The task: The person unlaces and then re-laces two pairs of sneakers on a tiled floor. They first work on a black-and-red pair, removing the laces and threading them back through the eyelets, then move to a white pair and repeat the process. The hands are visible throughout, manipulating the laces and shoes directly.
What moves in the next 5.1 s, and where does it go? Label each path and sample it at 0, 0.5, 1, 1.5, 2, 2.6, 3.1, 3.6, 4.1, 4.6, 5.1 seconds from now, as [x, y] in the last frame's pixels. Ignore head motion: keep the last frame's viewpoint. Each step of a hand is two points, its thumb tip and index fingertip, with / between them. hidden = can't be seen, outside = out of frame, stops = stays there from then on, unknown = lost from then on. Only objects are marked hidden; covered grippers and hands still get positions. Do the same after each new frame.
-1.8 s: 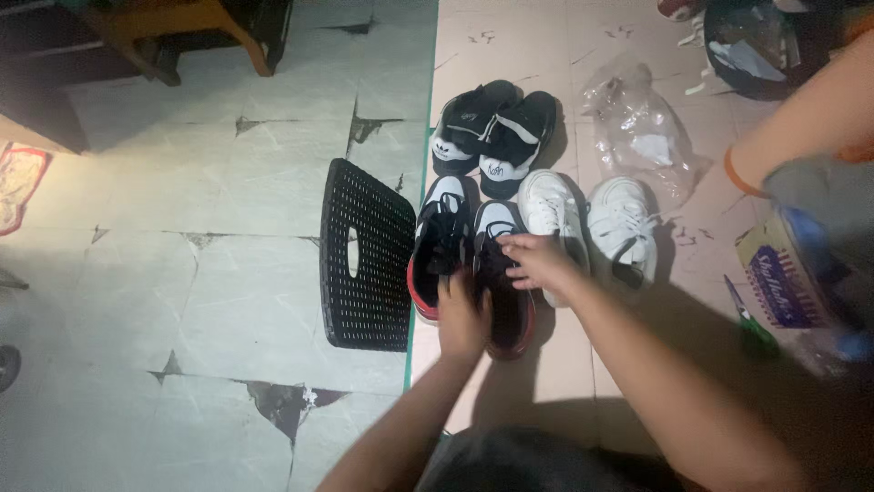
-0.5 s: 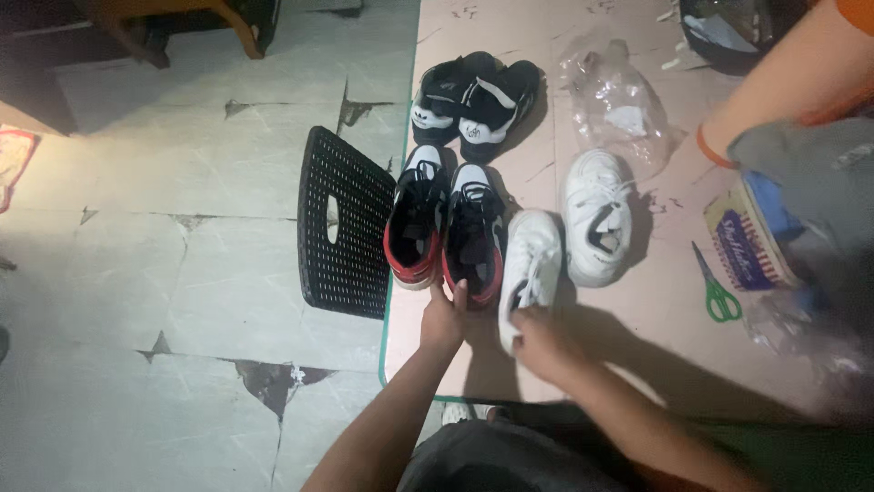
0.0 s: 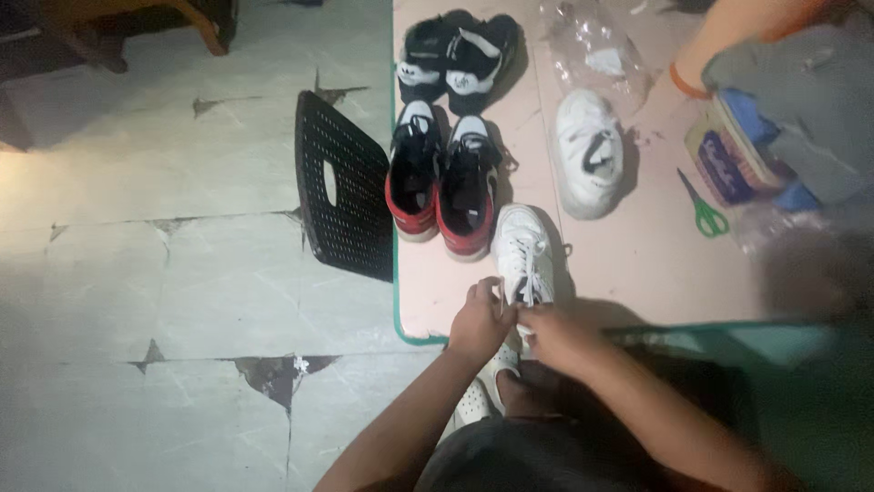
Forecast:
white sneaker: [523, 271] [515, 299] [517, 311] [517, 318] [515, 314] [519, 307] stops
left hand: [515, 308]/[496, 280] [508, 309]/[512, 288] [509, 319]/[512, 303] [506, 316]/[499, 308] [509, 320]/[507, 302] [418, 307]/[400, 298] [504, 311]/[493, 300] [497, 311]/[485, 309] [534, 313]/[538, 298] [474, 289]/[459, 276] [530, 317]/[537, 302]
right hand: [529, 339]/[510, 314] [520, 316]/[527, 316] [523, 297]/[528, 291] [532, 274]/[525, 270] [519, 323]/[525, 318] [595, 303]/[599, 322] [533, 316]/[541, 307] [552, 309]/[551, 314] stops

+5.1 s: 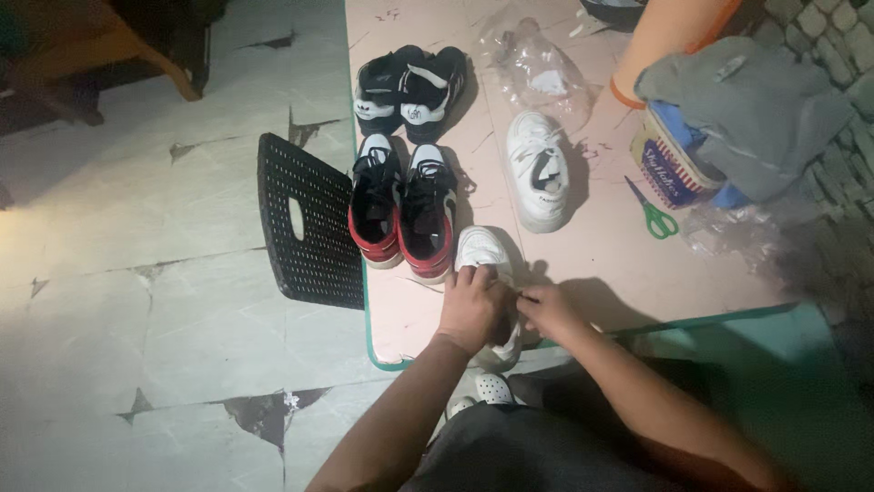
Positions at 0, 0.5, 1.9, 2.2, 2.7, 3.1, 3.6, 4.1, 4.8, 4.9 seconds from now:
left hand: [497, 306]/[502, 290] [498, 298]/[498, 285] [465, 302]/[461, 303] [462, 300]/[464, 303] [465, 300]/[465, 303] [471, 302]/[462, 301] [466, 294]/[454, 296] [490, 301]/[496, 283] [447, 284]/[437, 279] [468, 295]/[462, 277]
right hand: [518, 302]/[517, 301] [515, 302]/[517, 303] [527, 274]/[534, 276] [512, 293]/[513, 273] [506, 287]/[513, 287] [534, 287]/[547, 281] [517, 289]/[524, 291] stops

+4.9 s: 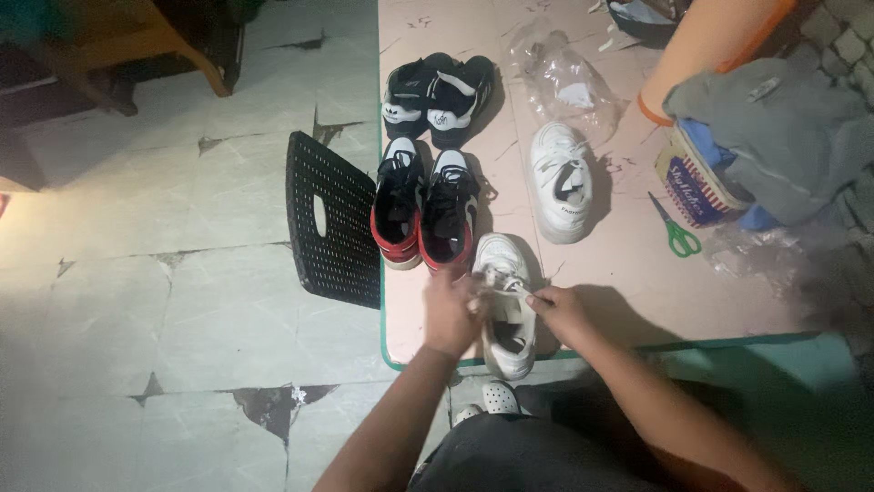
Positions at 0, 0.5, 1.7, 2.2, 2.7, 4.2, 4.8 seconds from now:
left hand: [483, 301]/[478, 283] [500, 295]/[500, 283] [503, 308]/[504, 294] [504, 310]/[502, 290] [506, 309]/[504, 290] [478, 306]/[478, 313] [488, 307]/[483, 315]
right hand: [529, 299]/[531, 300] [529, 301]/[532, 301] [521, 311]/[527, 305] [519, 309]/[525, 304] [521, 308]/[524, 302] [547, 285]/[551, 289] [499, 302]/[502, 301]

